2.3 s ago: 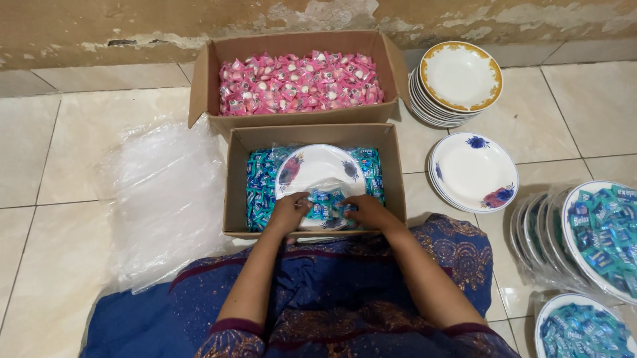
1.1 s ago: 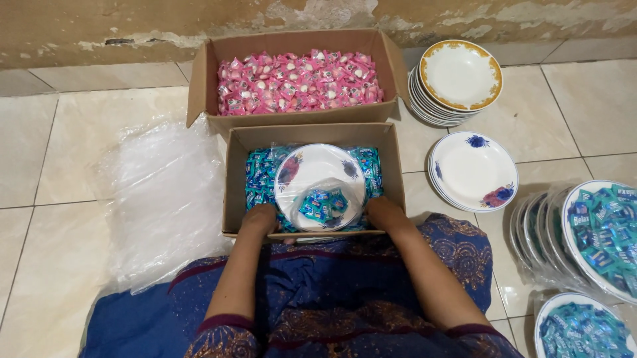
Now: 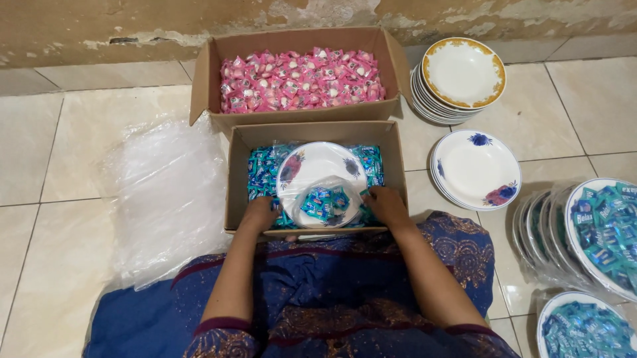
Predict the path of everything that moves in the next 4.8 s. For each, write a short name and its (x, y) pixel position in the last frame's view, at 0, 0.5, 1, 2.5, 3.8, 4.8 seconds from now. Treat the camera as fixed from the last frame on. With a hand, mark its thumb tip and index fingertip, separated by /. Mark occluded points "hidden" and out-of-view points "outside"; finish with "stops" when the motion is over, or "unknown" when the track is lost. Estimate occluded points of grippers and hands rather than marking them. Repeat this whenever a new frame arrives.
handful of teal wrapped candies: (325, 204) (328, 202) (319, 198) (316, 174) (319, 169) (319, 169)
left hand: (278, 213)/(273, 203) (322, 208)/(322, 198) (301, 210)/(305, 204) (306, 211)/(304, 195) (275, 214)/(270, 216) (259, 206)/(262, 206)
right hand: (364, 198)/(367, 197) (339, 199)/(340, 201) (329, 220)/(323, 218) (326, 214)/(313, 194) (373, 213)/(373, 215) (371, 214)/(373, 215)

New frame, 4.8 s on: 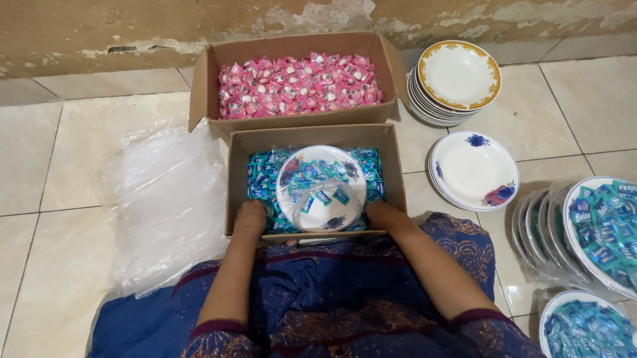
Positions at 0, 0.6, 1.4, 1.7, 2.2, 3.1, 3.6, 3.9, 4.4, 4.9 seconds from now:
left hand: (259, 211)/(261, 212) (282, 211)/(286, 206) (295, 202)/(296, 197) (289, 238)/(280, 239) (278, 229)/(275, 227) (278, 208)/(283, 197) (313, 212)/(319, 196) (303, 201)/(312, 197) (283, 235)/(281, 227) (271, 233)/(271, 228)
right hand: (371, 218)/(373, 218) (362, 207)/(359, 205) (347, 199)/(343, 190) (362, 228)/(367, 224) (372, 228)/(371, 227) (354, 197)/(354, 195) (348, 211)/(349, 210) (347, 198)/(342, 194) (365, 229)/(371, 224) (372, 220)/(374, 219)

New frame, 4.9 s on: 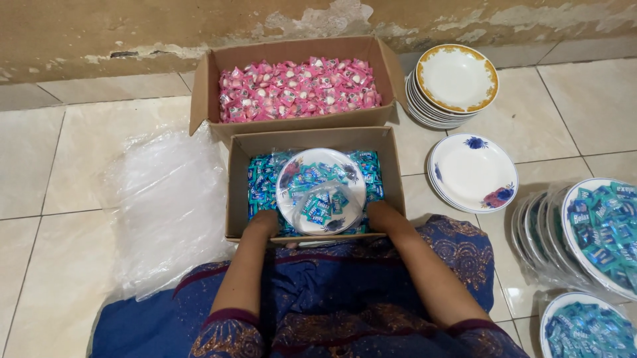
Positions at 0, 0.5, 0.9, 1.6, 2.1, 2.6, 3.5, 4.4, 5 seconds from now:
left hand: (272, 235)/(272, 229) (283, 236)/(270, 224) (277, 227)/(269, 208) (267, 211)/(263, 193) (284, 210)/(288, 189) (315, 219)/(328, 206) (277, 227)/(275, 224) (276, 208)/(273, 204) (270, 205)/(276, 205)
right hand: (372, 222)/(374, 220) (366, 203)/(366, 200) (357, 194)/(350, 195) (349, 204)/(343, 198) (344, 207)/(336, 198) (344, 209)/(335, 199) (359, 228)/(369, 221) (359, 226)/(362, 216) (367, 195)/(371, 193)

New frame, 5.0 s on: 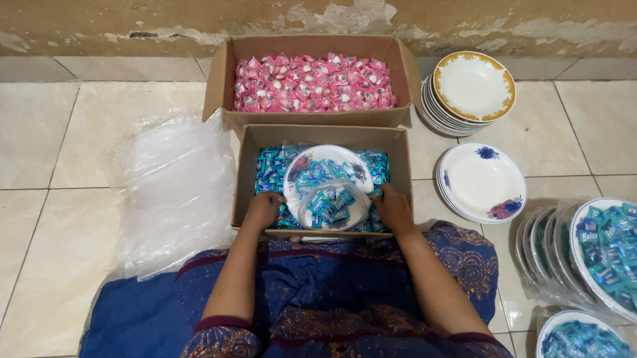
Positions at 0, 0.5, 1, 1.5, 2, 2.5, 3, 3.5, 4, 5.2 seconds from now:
left hand: (278, 199)/(283, 200) (274, 210)/(269, 194) (273, 203)/(271, 195) (273, 205)/(274, 197) (318, 198)/(319, 199) (295, 240)/(284, 237) (279, 227)/(277, 223) (274, 223)/(275, 221) (280, 223)/(273, 220) (313, 212)/(319, 203)
right hand: (375, 196)/(379, 195) (378, 196)/(381, 193) (377, 198)/(378, 194) (379, 195)/(380, 190) (351, 200)/(353, 193) (371, 226)/(375, 222) (367, 234)/(372, 234) (378, 212)/(379, 215) (369, 232)/(370, 230) (346, 213)/(348, 205)

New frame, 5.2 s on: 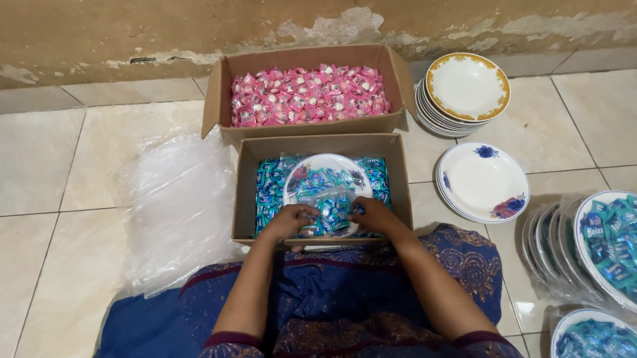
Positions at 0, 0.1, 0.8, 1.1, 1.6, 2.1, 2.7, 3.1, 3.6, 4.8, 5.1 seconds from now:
left hand: (313, 221)/(318, 212) (319, 220)/(323, 209) (335, 234)/(327, 233) (298, 203)/(300, 202) (285, 245)/(283, 244) (276, 224)/(278, 215) (282, 209)/(278, 208) (327, 213)/(324, 205) (291, 241)/(286, 240) (280, 216)/(282, 203) (282, 216)/(280, 202)
right hand: (346, 220)/(348, 212) (343, 219)/(344, 204) (340, 231)/(334, 216) (368, 186)/(363, 185) (374, 236)/(378, 235) (382, 203)/(370, 190) (372, 195)/(371, 188) (346, 208)/(343, 199) (370, 240)/(373, 234) (369, 234)/(368, 228) (366, 239)/(367, 236)

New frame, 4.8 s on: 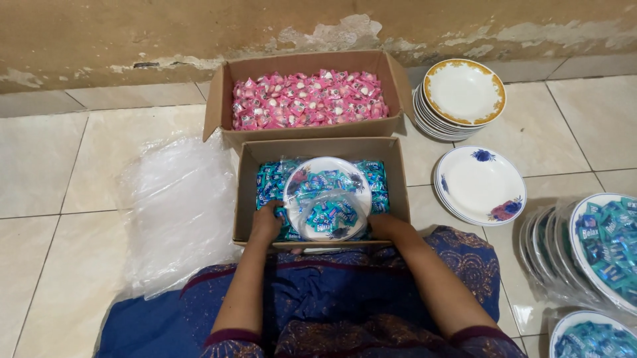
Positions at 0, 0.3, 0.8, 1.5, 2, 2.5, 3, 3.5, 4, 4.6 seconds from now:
left hand: (281, 217)/(283, 204) (282, 217)/(281, 203) (285, 212)/(281, 204) (288, 204)/(293, 197) (290, 250)/(284, 248) (281, 236)/(281, 235) (289, 238)/(284, 235) (291, 211)/(301, 207) (320, 225)/(322, 212) (317, 225)/(322, 210)
right hand: (369, 235)/(368, 229) (366, 240)/(367, 237) (372, 218)/(370, 213) (369, 196)/(362, 190) (372, 242)/(371, 234) (372, 233)/(371, 229) (377, 207)/(374, 199) (358, 202)/(350, 197) (334, 236)/(327, 233) (328, 232)/(320, 223)

